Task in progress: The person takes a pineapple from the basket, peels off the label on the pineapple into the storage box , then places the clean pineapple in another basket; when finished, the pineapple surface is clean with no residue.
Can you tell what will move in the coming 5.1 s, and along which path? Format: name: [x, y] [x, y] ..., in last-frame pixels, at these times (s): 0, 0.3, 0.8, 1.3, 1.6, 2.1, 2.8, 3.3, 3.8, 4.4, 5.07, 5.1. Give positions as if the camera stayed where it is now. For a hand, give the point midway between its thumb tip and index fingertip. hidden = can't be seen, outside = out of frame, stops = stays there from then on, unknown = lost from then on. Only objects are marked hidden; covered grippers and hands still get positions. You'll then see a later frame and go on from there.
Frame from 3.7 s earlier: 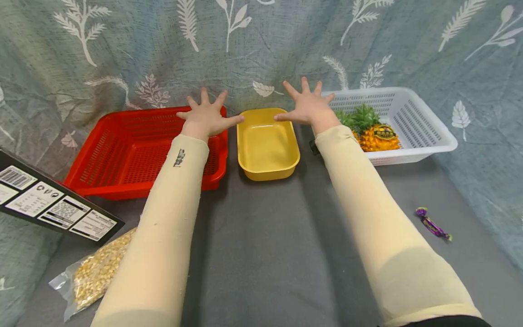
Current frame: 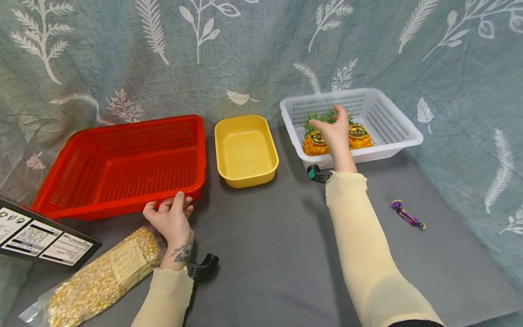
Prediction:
small pineapple: [315, 140] [315, 140] [312, 138] [313, 138] [315, 137] [321, 129] [258, 183] [260, 231] [255, 233] [256, 230] [255, 233] [254, 235]
round black and gold label: [318, 137] hidden hidden hidden hidden [330, 121] [288, 173] [279, 213] [271, 215] [270, 216] stops
left hand: [161, 192] [162, 193] [161, 193] [161, 192] [161, 193] [161, 193] [159, 194] [156, 196] [163, 198] [217, 218] [224, 228] [224, 228]
right hand: [312, 114] [306, 128] [301, 139] [303, 139] [306, 133] [312, 124] [267, 177] [265, 219] [258, 220] [257, 221] [269, 214] [270, 216]

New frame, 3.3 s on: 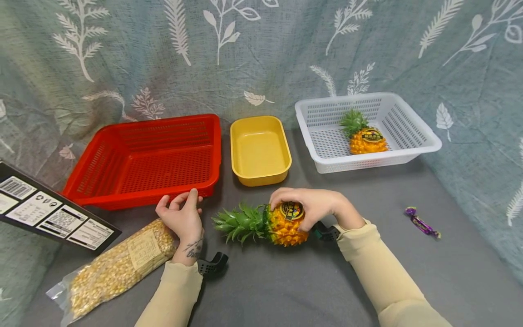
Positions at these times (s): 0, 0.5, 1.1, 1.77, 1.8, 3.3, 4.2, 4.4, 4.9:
small pineapple: [274, 224] [268, 225] [269, 225] [269, 226] [269, 226] [273, 202] stops
round black and gold label: [292, 211] [283, 212] [283, 214] [284, 216] [284, 216] [288, 192] [287, 194] [287, 194] [288, 185]
left hand: [173, 190] [180, 192] [230, 214] [236, 224] [236, 224] [236, 204] stops
right hand: [277, 217] [269, 218] [268, 219] [281, 213] [282, 214] [281, 195] [276, 184] stops

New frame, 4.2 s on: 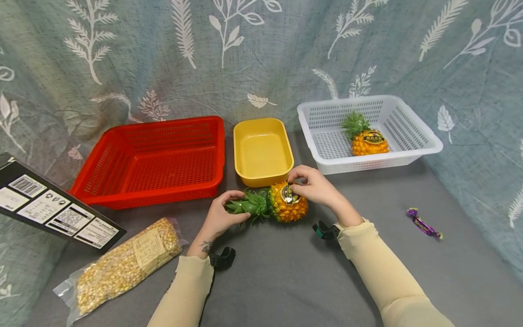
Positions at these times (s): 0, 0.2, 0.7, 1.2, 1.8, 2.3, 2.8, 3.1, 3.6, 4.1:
round black and gold label: [290, 194] [290, 194] [290, 185] [281, 147] [273, 161] [274, 171] stops
right hand: [279, 185] [279, 186] [282, 185] [264, 150] [265, 158] [263, 140] [299, 139] [311, 151] [335, 161] [336, 163]

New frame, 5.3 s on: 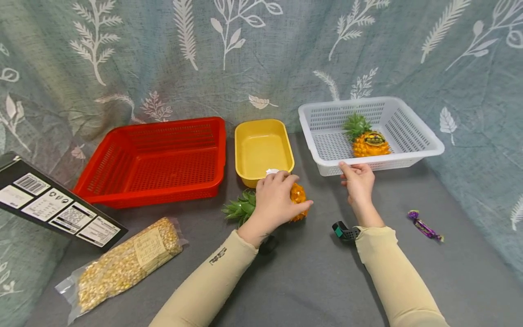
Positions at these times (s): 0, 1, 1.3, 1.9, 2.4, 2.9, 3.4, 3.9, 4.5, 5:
small pineapple: [275, 204] [270, 226] [262, 231] [260, 228] [260, 227] [258, 231] [255, 222] [216, 153] [192, 148] [199, 166]
left hand: [293, 190] [276, 239] [266, 249] [254, 222] [256, 227] [252, 234] [245, 228] [205, 156] [185, 145] [172, 127]

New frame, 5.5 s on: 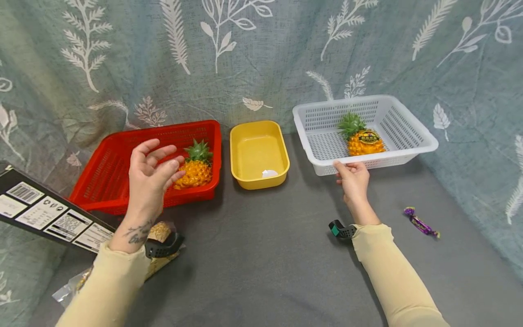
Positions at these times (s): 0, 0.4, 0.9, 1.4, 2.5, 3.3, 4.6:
left hand: [164, 151] [197, 195] [187, 194] [182, 192] stops
right hand: [327, 162] [328, 162] [328, 162] [328, 163] [357, 100] [353, 131] [344, 140]

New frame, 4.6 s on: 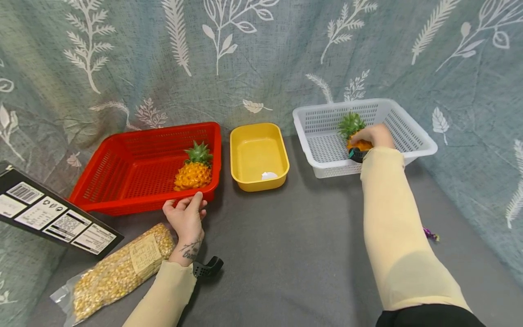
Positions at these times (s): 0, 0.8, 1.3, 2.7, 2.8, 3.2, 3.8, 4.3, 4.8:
small pineapple: [358, 139] [321, 125] [279, 179] [272, 230] [271, 230] [271, 229] [273, 228] [270, 215] [269, 206]
round black and gold label: hidden [332, 111] [293, 169] [285, 220] [285, 219] [287, 218] [289, 218] [285, 204] [284, 194]
left hand: [181, 193] [181, 193] [180, 194] [215, 216] [224, 223] [231, 228] [230, 229] [225, 215] [228, 208]
right hand: [344, 142] [308, 119] [273, 174] [267, 222] [267, 222] [269, 217] [282, 221] [278, 209] [278, 199]

